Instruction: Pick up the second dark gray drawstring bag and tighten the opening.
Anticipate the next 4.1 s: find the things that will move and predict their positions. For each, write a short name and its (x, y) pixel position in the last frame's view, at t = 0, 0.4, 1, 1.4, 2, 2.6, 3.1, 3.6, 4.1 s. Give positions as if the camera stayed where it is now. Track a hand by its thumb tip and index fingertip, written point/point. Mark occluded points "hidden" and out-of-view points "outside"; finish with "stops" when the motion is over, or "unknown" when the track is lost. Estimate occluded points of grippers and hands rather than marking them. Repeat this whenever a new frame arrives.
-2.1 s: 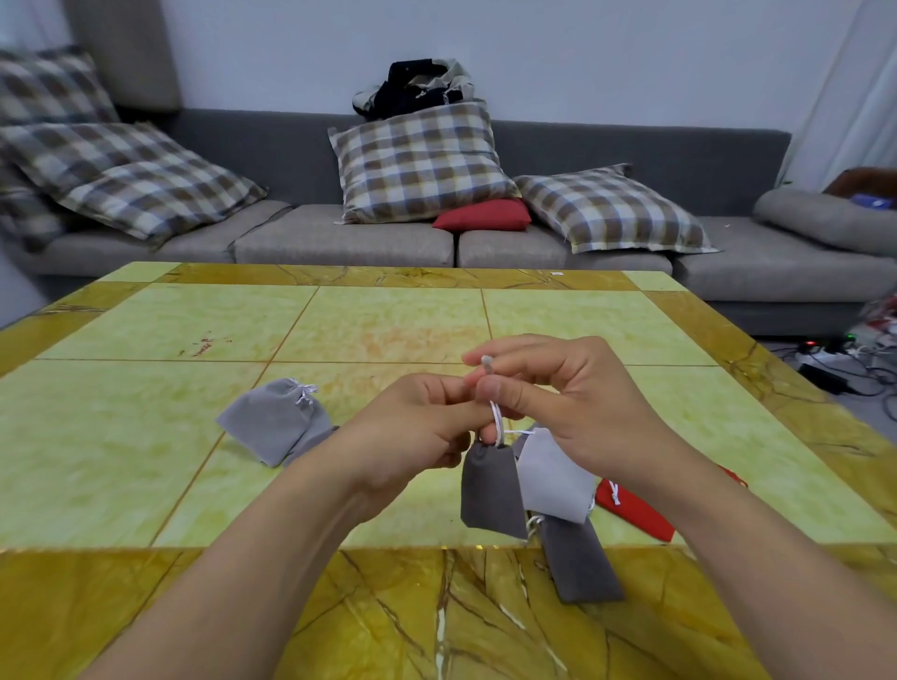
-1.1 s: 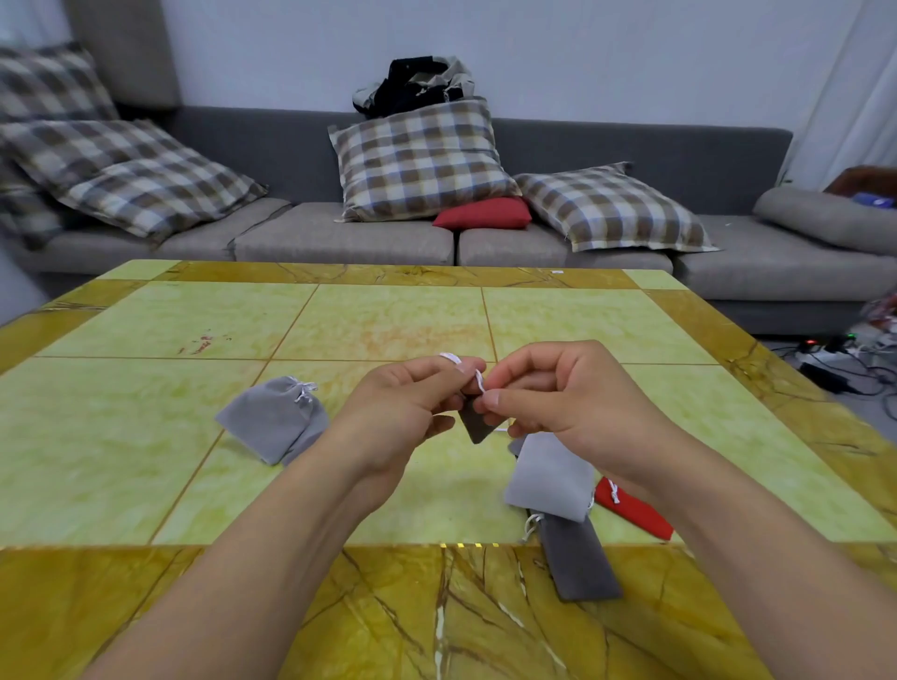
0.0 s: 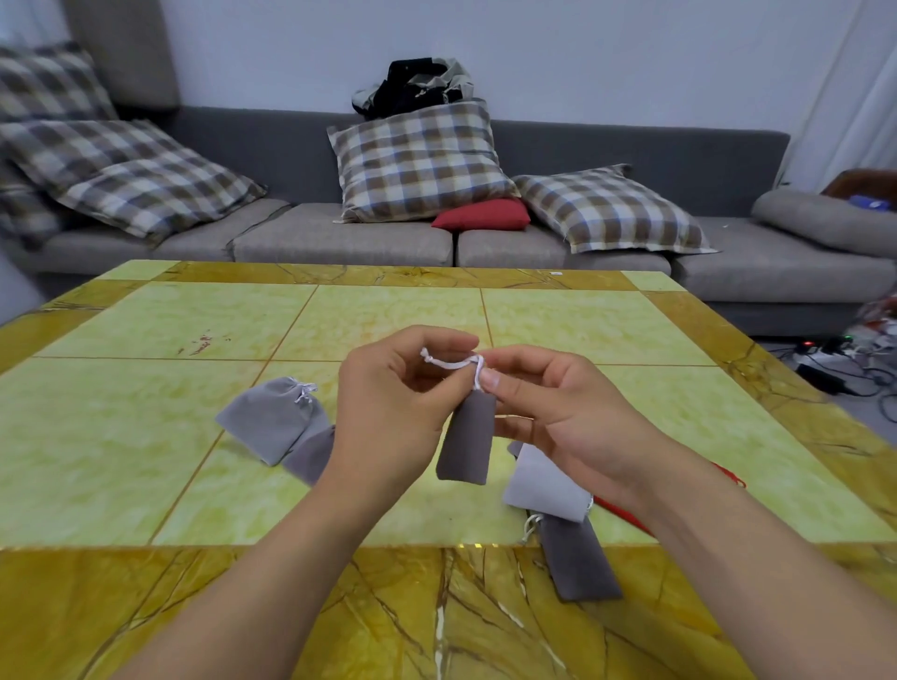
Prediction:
dark gray drawstring bag: (468, 439) (507, 415) (471, 412) (486, 438) (478, 433) (460, 448) (480, 445) (482, 428) (481, 435)
left hand: (473, 360)/(474, 342) (467, 364)/(473, 357) (464, 359)/(469, 364) (480, 396)/(487, 396) (465, 390)/(457, 424) (466, 388)/(473, 398) (478, 387)/(484, 402) (483, 380)/(486, 385) (486, 395)/(483, 378)
right hand: (481, 377)/(466, 368) (514, 355)/(504, 370) (484, 394)/(493, 382) (475, 424)/(484, 418) (488, 408)/(498, 425) (488, 398)/(487, 407) (491, 394)/(476, 371) (493, 368)/(490, 374) (495, 367)/(489, 378)

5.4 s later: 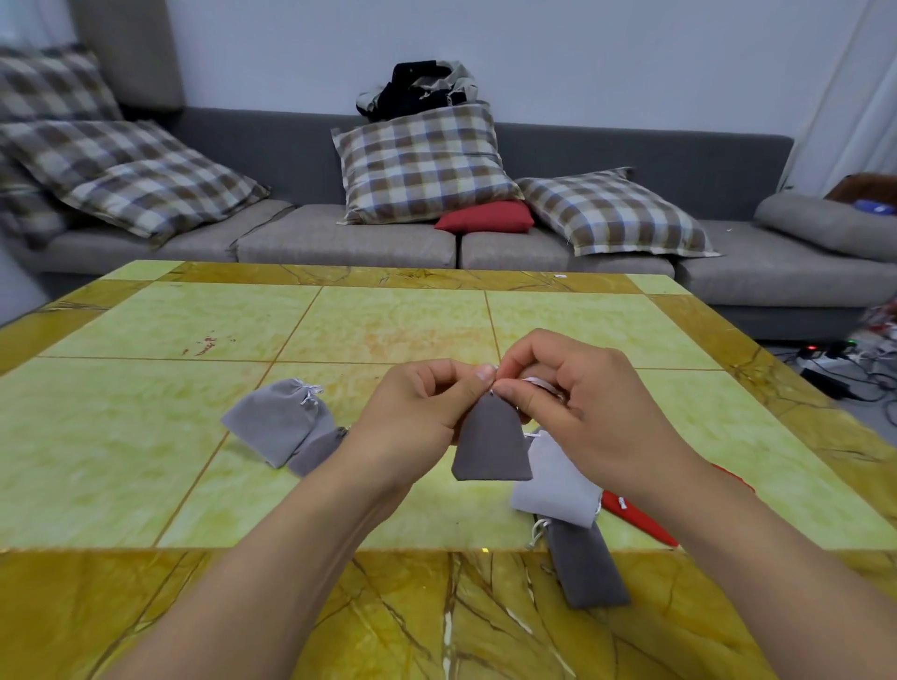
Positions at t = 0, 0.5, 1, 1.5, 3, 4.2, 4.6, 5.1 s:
dark gray drawstring bag: (492, 442) (492, 451) (488, 460) (502, 466) (520, 430) (516, 425) (512, 411) (517, 412)
left hand: (491, 364)/(501, 394) (491, 381)/(499, 405) (493, 378)/(510, 391) (516, 405)/(526, 411) (500, 385)/(521, 381) (498, 359)/(508, 348) (487, 346)/(502, 328) (491, 346)/(509, 327)
right hand: (498, 381)/(501, 383) (498, 402)/(490, 386) (494, 400)/(495, 385) (506, 396)/(507, 389) (506, 373)/(508, 372) (503, 380)/(488, 372) (499, 381)/(489, 347) (515, 353)/(487, 352)

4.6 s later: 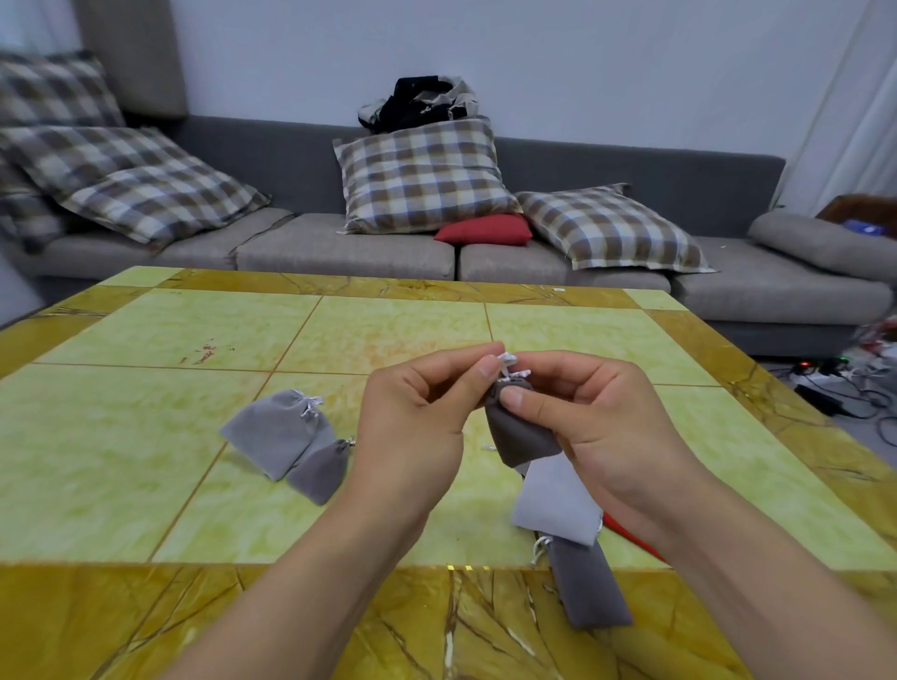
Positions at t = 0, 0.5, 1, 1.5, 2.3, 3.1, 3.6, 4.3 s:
dark gray drawstring bag: (519, 429) (525, 430) (515, 438) (519, 449) (505, 449) (549, 436) (563, 432) (549, 430)
left hand: (494, 364)/(509, 346) (498, 363)/(517, 346) (492, 370)/(517, 360) (497, 378)/(519, 370) (497, 374)/(514, 367) (504, 385)/(517, 360) (514, 394)/(529, 366) (506, 376)/(524, 369)
right hand: (505, 398)/(495, 364) (522, 371)/(493, 369) (515, 382)/(489, 386) (505, 409)/(492, 406) (512, 398)/(479, 407) (522, 379)/(501, 401) (530, 361)/(509, 395) (528, 356)/(516, 362)

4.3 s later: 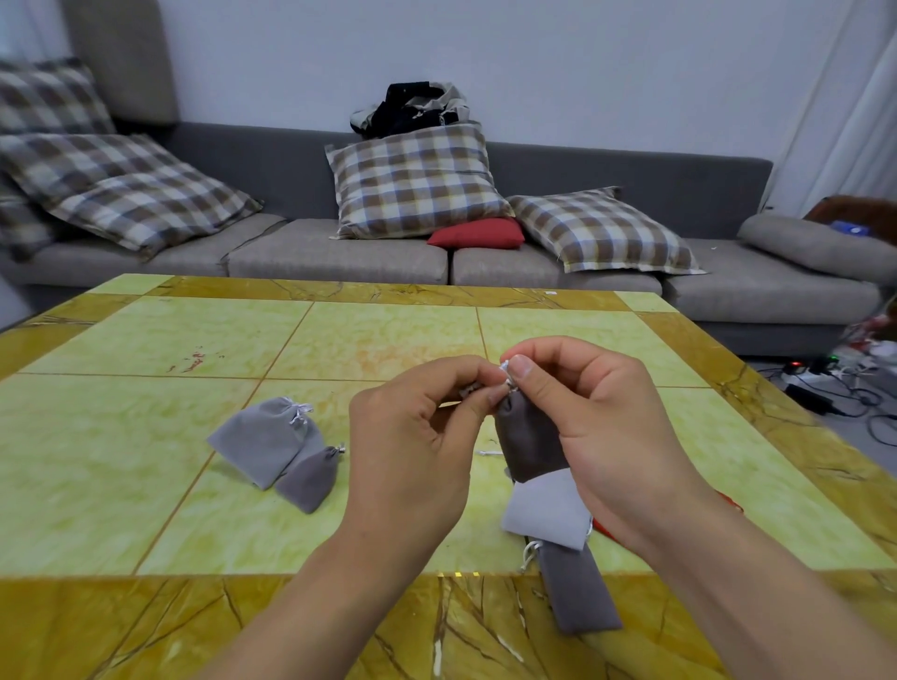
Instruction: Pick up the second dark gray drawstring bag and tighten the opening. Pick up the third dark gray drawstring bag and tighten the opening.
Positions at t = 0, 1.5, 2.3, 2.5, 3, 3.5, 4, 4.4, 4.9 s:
dark gray drawstring bag: (528, 436) (431, 408) (283, 469) stops
light gray drawstring bag: (548, 509) (548, 509) (511, 476) (470, 476) (520, 534) (538, 548) stops
dark gray drawstring bag: (579, 587) (579, 587) (579, 587) (579, 587) (559, 517) (514, 472) (502, 455) (500, 438) (521, 440)
left hand: (490, 382)/(507, 375) (452, 419)/(459, 414) (525, 492)/(480, 409) (460, 461)/(447, 421) (501, 468)/(483, 474) (470, 436)/(474, 425) (434, 409)/(437, 416) (425, 360)/(425, 413) (431, 341)/(431, 376)
right hand: (512, 362)/(500, 368) (520, 379)/(503, 374) (525, 445)/(529, 443) (510, 413)/(517, 406) (563, 489)/(577, 476) (516, 421)/(503, 404) (542, 405)/(534, 392) (536, 376)/(544, 421) (545, 327)/(571, 363)

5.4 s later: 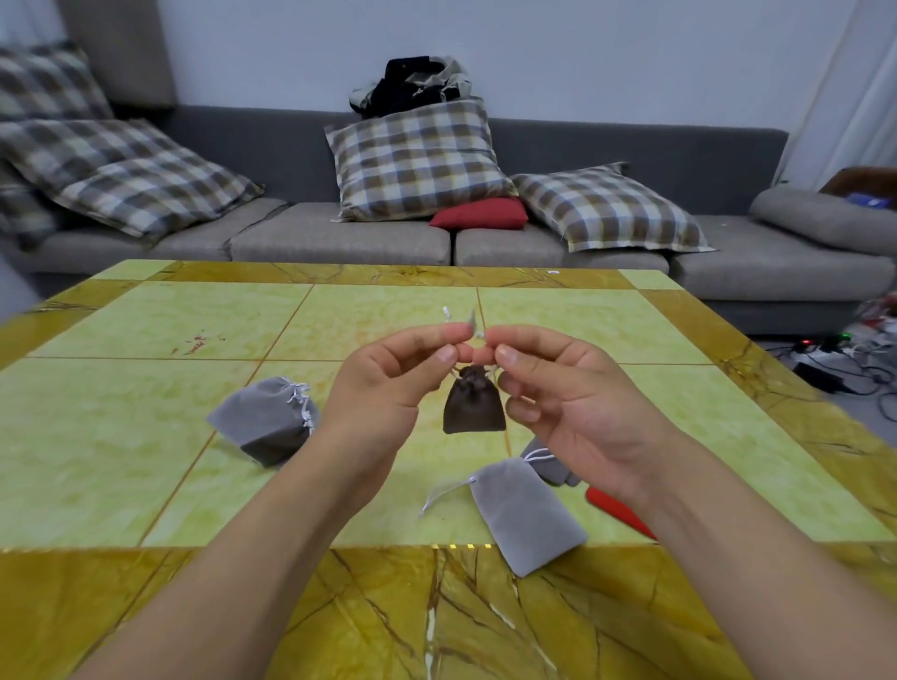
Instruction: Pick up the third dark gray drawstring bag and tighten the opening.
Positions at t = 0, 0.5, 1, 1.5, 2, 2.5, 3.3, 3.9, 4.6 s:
dark gray drawstring bag: (474, 404) (490, 425) (515, 459) (470, 414) (490, 437) (480, 428) (461, 440) (474, 427) (461, 429)
left hand: (455, 352)/(471, 329) (471, 354)/(475, 325) (496, 408)/(518, 399) (475, 373)/(488, 384) (475, 387)/(474, 372) (456, 362)/(472, 350) (478, 378)/(481, 371) (470, 364)/(469, 347) (472, 350)/(460, 341)
right hand: (499, 357)/(480, 345) (504, 351)/(495, 333) (481, 377)/(471, 374) (486, 396)/(481, 356) (470, 410)/(471, 398) (483, 371)/(464, 382) (471, 405)/(453, 414) (486, 371)/(490, 383) (486, 366)/(476, 361)

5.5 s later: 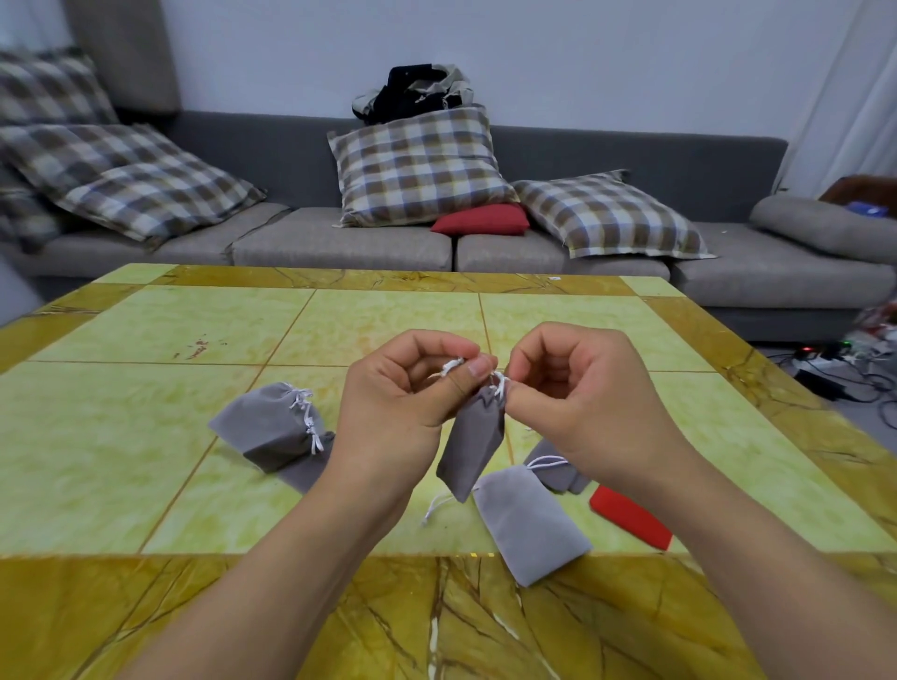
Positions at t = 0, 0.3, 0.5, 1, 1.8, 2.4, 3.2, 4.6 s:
dark gray drawstring bag: (472, 443) (492, 422) (510, 414) (487, 394) (475, 431) (477, 449) (487, 476) (518, 489)
left hand: (488, 367)/(477, 355) (483, 360)/(471, 350) (468, 357)/(457, 349) (448, 338)/(430, 325) (464, 383)/(468, 417) (477, 385)/(487, 398) (479, 405)/(486, 408) (495, 429)/(492, 396)
right hand: (501, 387)/(513, 390) (512, 364)/(496, 366) (521, 352)/(515, 369) (546, 317)/(553, 339) (501, 395)/(496, 387) (492, 401)/(506, 413) (496, 405)/(481, 384) (487, 418)/(491, 422)

